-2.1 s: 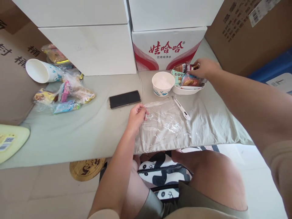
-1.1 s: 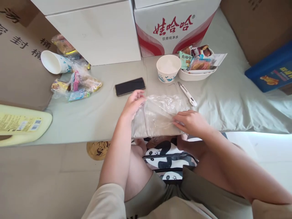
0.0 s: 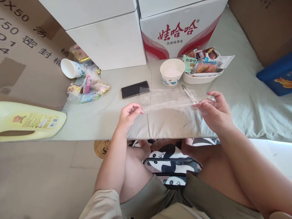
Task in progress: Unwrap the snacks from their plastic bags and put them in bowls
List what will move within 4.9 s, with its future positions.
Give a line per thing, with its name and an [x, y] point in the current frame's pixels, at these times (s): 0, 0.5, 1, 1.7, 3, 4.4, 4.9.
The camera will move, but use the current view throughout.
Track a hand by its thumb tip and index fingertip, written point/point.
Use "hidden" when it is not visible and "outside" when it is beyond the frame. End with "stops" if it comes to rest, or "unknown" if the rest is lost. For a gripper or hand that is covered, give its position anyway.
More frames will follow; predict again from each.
clear plastic bag: [170, 102] [164, 105] [164, 108] [174, 132] [169, 109] [170, 107] [177, 102]
left hand: [142, 108]/[140, 109] [136, 101]/[136, 104] [139, 104]/[138, 106] [158, 112]/[157, 105] [157, 96]/[155, 107] [159, 105]/[155, 104] [183, 102]/[175, 100]
right hand: [201, 103]/[206, 96] [189, 108]/[195, 96] [186, 110]/[190, 94] [170, 121]/[170, 106] [188, 95]/[184, 95] [181, 107]/[184, 102] [185, 102]/[180, 102]

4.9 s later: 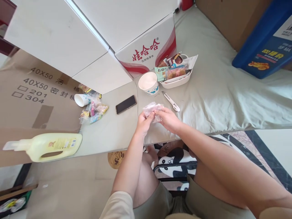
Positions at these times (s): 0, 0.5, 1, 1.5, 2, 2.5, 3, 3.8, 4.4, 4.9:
clear plastic bag: [153, 111] [145, 74] [147, 77] [148, 80] stops
clear plastic bag: [102, 109] [102, 109] [102, 109] [102, 109] [102, 109] [102, 109] [107, 110] [149, 114] [150, 107] [143, 110]
yellow snack packet: [103, 109] [103, 109] [103, 109] [103, 109] [103, 109] [103, 109] [107, 110] [148, 117] [147, 107] [140, 110]
white utility knife: [172, 102] [172, 102] [172, 102] [172, 102] [172, 102] [172, 102] [172, 102] [172, 102] [172, 102] [165, 102]
left hand: [155, 111]/[154, 109] [143, 80]/[142, 78] unknown
right hand: [154, 111]/[152, 111] [157, 108]/[156, 110] [165, 96]/[163, 96] [163, 102]/[161, 101] [158, 112]/[158, 109] [123, 117]/[123, 113] [111, 114]/[107, 109] [153, 124]/[152, 106] [163, 112]/[160, 108] [164, 111]/[163, 104]

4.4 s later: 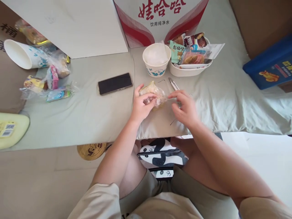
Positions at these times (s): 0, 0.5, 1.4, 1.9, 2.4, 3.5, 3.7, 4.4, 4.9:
clear plastic bag: [154, 95] [142, 96] [153, 108] [159, 113] [156, 124] [155, 114] [154, 114] [155, 113] [147, 116]
yellow snack packet: [151, 93] [140, 96] [156, 109] [162, 111] [162, 113] [219, 23] [200, 14] [184, 40] [185, 42]
white utility knife: [174, 85] [171, 92] [178, 89] stops
left hand: [155, 99]/[153, 97] [147, 100]/[131, 85] [140, 94]/[138, 96] [152, 112]/[149, 108] [143, 120]/[144, 125] [141, 97]/[140, 102] [141, 95]/[140, 100] [142, 95]/[142, 101] [137, 99]/[136, 93]
right hand: [172, 104]/[167, 98] [171, 102]/[171, 94] [164, 113]/[162, 106] [174, 107]/[171, 100] [171, 124]/[171, 125] [204, 35]/[218, 19] [191, 19]/[206, 5] [184, 44]/[193, 37] [158, 120]/[151, 116]

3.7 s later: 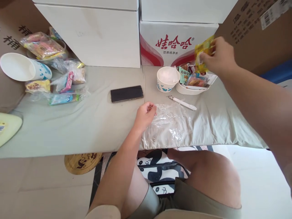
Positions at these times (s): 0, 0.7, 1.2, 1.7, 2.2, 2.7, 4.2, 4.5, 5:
clear plastic bag: [168, 123] [170, 123] [158, 125] [170, 126] [168, 124] [174, 118] [176, 130] [173, 120] [177, 126]
yellow snack packet: [204, 54] [190, 67] stops
left hand: [156, 106]/[155, 111] [158, 106]/[157, 111] [149, 109]/[149, 103] [163, 148]/[167, 133] [155, 127]/[158, 125] [150, 132]/[151, 130] [162, 111]/[161, 111] [166, 123]/[167, 115] [168, 118]/[165, 120]
right hand: [199, 56]/[208, 49] [190, 70]/[197, 67] [168, 130]/[161, 126] [177, 120]/[177, 104] [176, 148]/[166, 134] [196, 116]/[193, 120] [175, 126]/[179, 127] [180, 120]/[183, 119] [196, 112]/[188, 106]

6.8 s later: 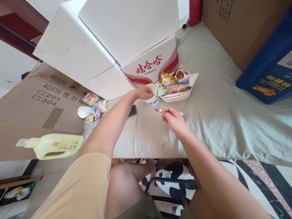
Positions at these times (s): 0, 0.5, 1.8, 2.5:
paper bowl with blue pattern: [151, 95] hidden [192, 58] [193, 55]
white oval bowl of snacks: [176, 93] [175, 93] [207, 101] [199, 83]
right hand: [163, 113]/[162, 112] [174, 105]/[169, 100] [215, 117]/[208, 112] [197, 97]/[202, 92]

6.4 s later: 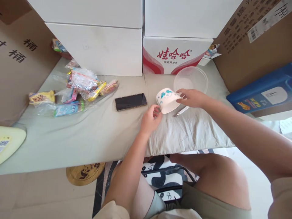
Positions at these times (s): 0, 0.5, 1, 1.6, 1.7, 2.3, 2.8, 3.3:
paper bowl with blue pattern: [168, 100] [166, 89] [160, 86] stops
bagged orange snack with yellow edge: [109, 88] [109, 88] [109, 88] [136, 84] [161, 89] [184, 118] [170, 108] [157, 106]
left hand: [161, 114]/[160, 110] [161, 110]/[160, 105] [156, 115]/[149, 121] [156, 113]/[152, 120] [162, 111]/[159, 110] [185, 131]/[182, 120] [174, 114]/[170, 105] [162, 112]/[154, 100]
right hand: [179, 99]/[177, 93] [172, 81]/[175, 77] [117, 93]/[110, 84] [142, 88]/[143, 87] [165, 98]/[164, 97] [189, 117]/[190, 103] [178, 122]/[169, 115] [191, 111]/[184, 107]

